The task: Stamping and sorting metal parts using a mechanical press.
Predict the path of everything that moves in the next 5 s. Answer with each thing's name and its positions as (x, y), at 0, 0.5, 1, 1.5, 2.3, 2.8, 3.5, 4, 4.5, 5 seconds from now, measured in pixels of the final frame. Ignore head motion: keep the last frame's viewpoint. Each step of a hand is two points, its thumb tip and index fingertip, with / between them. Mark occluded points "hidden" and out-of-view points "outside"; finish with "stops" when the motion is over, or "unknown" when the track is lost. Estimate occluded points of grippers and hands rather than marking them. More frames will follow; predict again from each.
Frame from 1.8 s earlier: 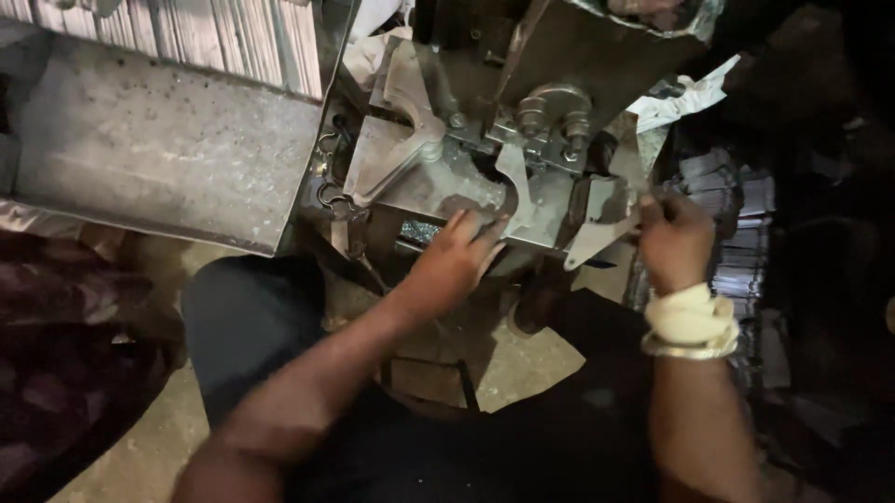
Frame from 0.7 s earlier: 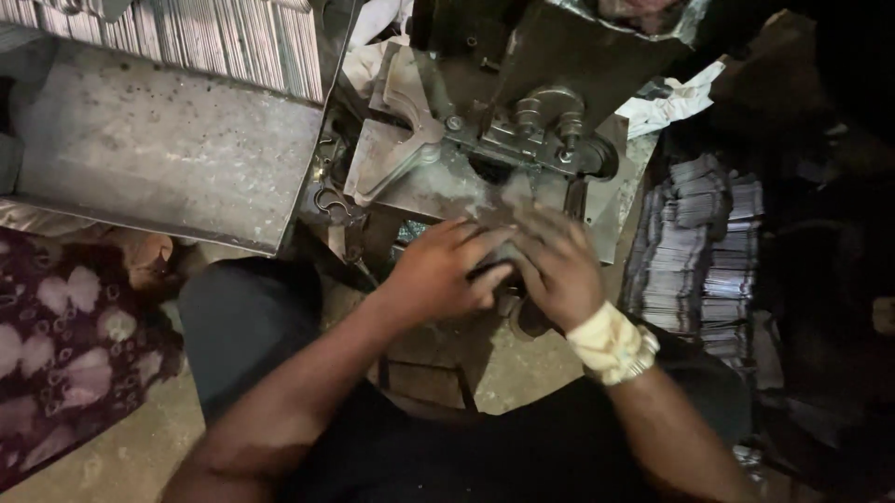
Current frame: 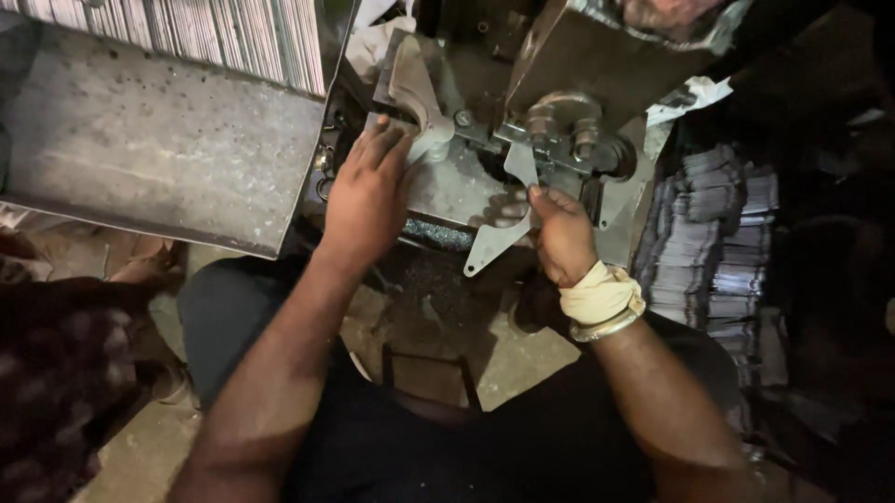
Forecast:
V-shaped flat metal plate: (526, 215) (528, 216) (648, 190) (640, 175) (640, 175) (640, 175) (640, 175) hidden hidden hidden
V-shaped flat metal plate: (434, 129) (483, 187) (539, 208) (541, 202) (541, 234) (525, 208) (524, 215) (657, 187) (635, 168) (635, 168)
V-shaped flat metal plate: hidden (438, 128) (438, 128) (438, 128) (438, 128) (438, 128) (471, 185) (546, 203) (533, 199) (511, 233)
left hand: (417, 169)/(410, 133) (484, 270)/(498, 243) (500, 269)/(518, 245) (508, 257)/(519, 219) (437, 181)/(433, 144) (416, 172)/(417, 137) (472, 260)/(481, 233) (512, 259)/(528, 229) (503, 256)/(516, 224) (499, 250)/(504, 209)
right hand: (534, 189)/(519, 198) (542, 205)/(535, 208) (665, 174)/(663, 171) (598, 208)/(606, 188) (539, 228)/(531, 232) (533, 185)/(525, 204) (542, 196)/(536, 207) (676, 177)/(678, 176) (597, 200)/(606, 186) (530, 245)/(527, 223)

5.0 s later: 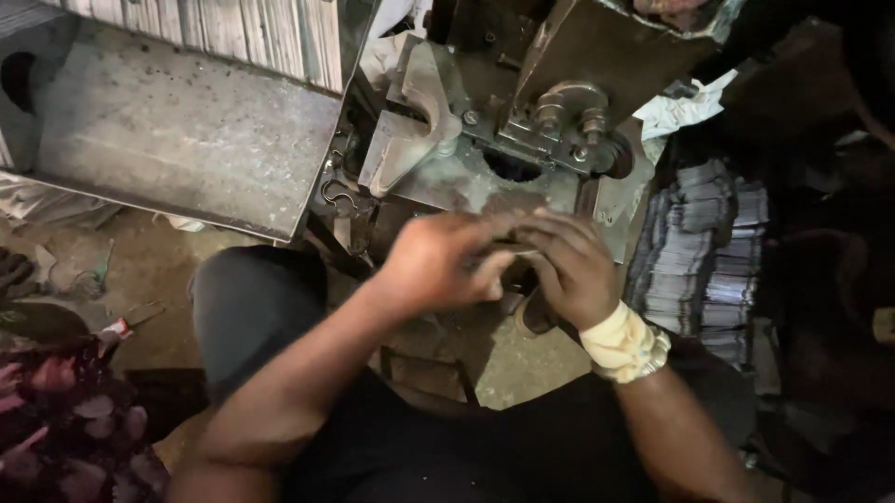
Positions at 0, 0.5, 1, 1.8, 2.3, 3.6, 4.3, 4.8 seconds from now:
V-shaped flat metal plate: (515, 235) (534, 219) (533, 217) (648, 179) (646, 185) (646, 185) hidden hidden
V-shaped flat metal plate: (439, 127) (439, 127) (488, 183) (538, 200) (528, 197) (534, 219) (650, 190) (644, 186)
V-shaped flat metal plate: hidden hidden (444, 131) (444, 131) (444, 131) (465, 144) (532, 203) (534, 202)
left hand: (501, 252)/(507, 211) (431, 175)/(433, 138) (451, 209)/(461, 175) (501, 260)/(518, 232) (502, 254)/(512, 219) (443, 198)/(451, 166) (501, 256)/(515, 226) (502, 256)/(517, 227)
right hand: (532, 247)/(530, 225) (545, 199)/(534, 207) (540, 197)/(529, 201) (667, 159)/(671, 157) (544, 238)/(541, 206) (539, 193)/(527, 197) (665, 181)/(665, 178) (609, 198)/(615, 180)

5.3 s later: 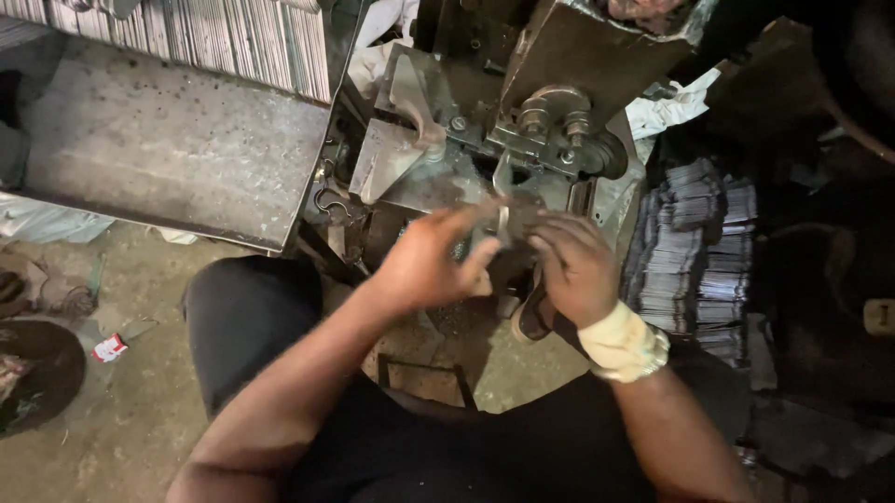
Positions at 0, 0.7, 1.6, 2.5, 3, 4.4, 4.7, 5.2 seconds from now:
V-shaped flat metal plate: (503, 212) hidden (457, 297) stops
V-shaped flat metal plate: (425, 136) hidden (451, 144) (521, 206) (518, 208) (590, 222) (641, 179) (640, 166)
V-shaped flat metal plate: hidden hidden hidden (429, 140) (429, 140) (522, 192) (528, 196) (528, 198)
left hand: (492, 246)/(499, 200) (437, 197)/(443, 184) (439, 198)/(446, 169) (497, 261)/(509, 224) (501, 264)/(509, 231) (479, 248)/(503, 211) (497, 252)/(509, 221) (490, 257)/(508, 230)
right hand: (535, 241)/(533, 223) (522, 248)/(529, 225) (528, 245)/(535, 227) (539, 229)/(538, 213) (524, 248)/(513, 220) (604, 211)/(597, 209) (659, 160)/(660, 157) (590, 208)/(594, 189)

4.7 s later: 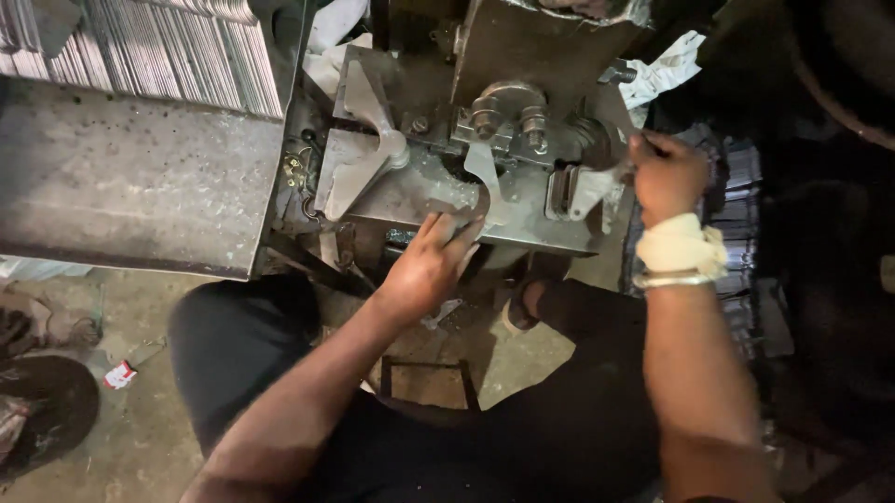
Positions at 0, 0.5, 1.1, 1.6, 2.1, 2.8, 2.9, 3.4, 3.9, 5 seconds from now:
V-shaped flat metal plate: (494, 198) (493, 201) (490, 243) (482, 213) (485, 213) (607, 149) stops
V-shaped flat metal plate: (387, 142) (387, 142) (387, 142) (387, 142) (420, 182) (494, 190) (492, 189) (491, 184) (501, 216) (562, 212)
V-shaped flat metal plate: hidden hidden hidden hidden (388, 136) (388, 136) (388, 136) (388, 136) (388, 136) (484, 196)
left hand: (472, 257)/(480, 224) (465, 263)/(479, 234) (415, 227)/(403, 186) (360, 184)/(356, 156) (430, 256)/(445, 222) (467, 251)/(476, 210) (467, 250)/(477, 211) (474, 252)/(481, 220) (379, 183)/(365, 147) (466, 248)/(470, 219)
right hand: (632, 144)/(632, 140) (560, 203)/(562, 184) (505, 241)/(498, 232) (496, 184)/(483, 194) (506, 191)/(501, 198) (619, 132)/(626, 126) (624, 128)/(629, 123) (492, 240)/(483, 202) (511, 198)/(496, 208) (579, 200)/(576, 198)

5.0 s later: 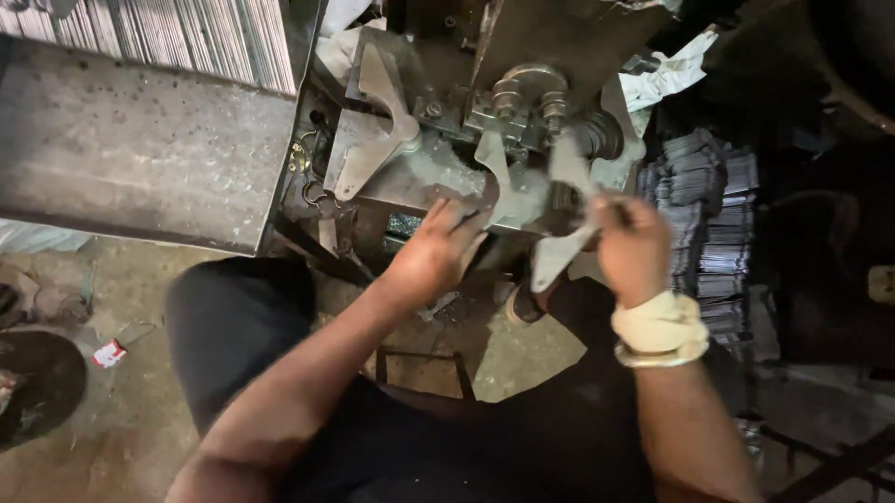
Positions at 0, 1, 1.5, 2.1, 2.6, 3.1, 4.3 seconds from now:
V-shaped flat metal plate: (585, 212) (618, 156) (618, 156) (618, 156) (618, 156) (618, 156) hidden
V-shaped flat metal plate: (503, 193) (509, 192) (482, 258) (514, 211) (513, 207) (607, 208) hidden
V-shaped flat metal plate: (400, 129) (400, 129) (400, 129) (400, 129) (458, 174) (512, 189) hidden
left hand: (481, 244)/(488, 214) (490, 248)/(496, 219) (469, 267)/(464, 218) (393, 180)/(390, 151) (425, 213)/(438, 185) (485, 241)/(495, 209) (585, 295)/(602, 249)
right hand: (597, 202)/(594, 200) (650, 135)/(636, 132) (506, 267)/(499, 243) (521, 188)/(509, 194) (521, 184)/(509, 188) (619, 198)/(616, 196) (596, 284)/(602, 261)

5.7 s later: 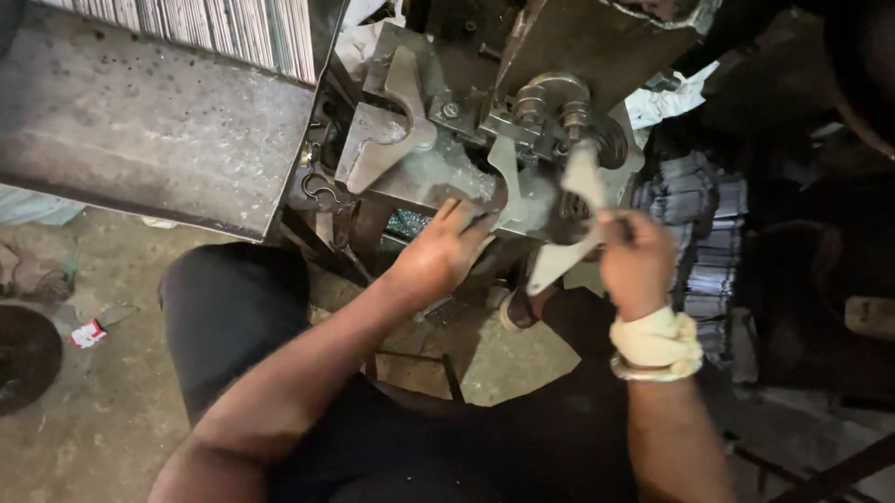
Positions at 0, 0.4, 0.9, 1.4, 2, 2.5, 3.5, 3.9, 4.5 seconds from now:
V-shaped flat metal plate: (594, 224) (629, 172) (638, 159) (638, 159) (638, 159) (638, 159) hidden hidden hidden
V-shaped flat metal plate: (513, 196) (516, 199) (520, 199) (518, 228) (507, 207) (557, 222) (635, 163) stops
V-shaped flat metal plate: (417, 134) (417, 134) (417, 134) (417, 134) (417, 134) (522, 197) (529, 198) (519, 211) (512, 203)
left hand: (476, 247)/(493, 214) (472, 263)/(495, 233) (490, 252)/(502, 218) (423, 189)/(419, 150) (396, 176)/(401, 144) (483, 248)/(503, 214) (492, 260)/(510, 227) (499, 274)/(508, 231) (393, 172)/(398, 140)
right hand: (603, 213)/(600, 211) (644, 147)/(652, 142) (551, 222)/(551, 194) (520, 229)/(511, 227) (516, 180)/(503, 187) (571, 212)/(567, 206) (669, 136)/(667, 124) (518, 261)/(522, 229) (520, 176)/(512, 186)

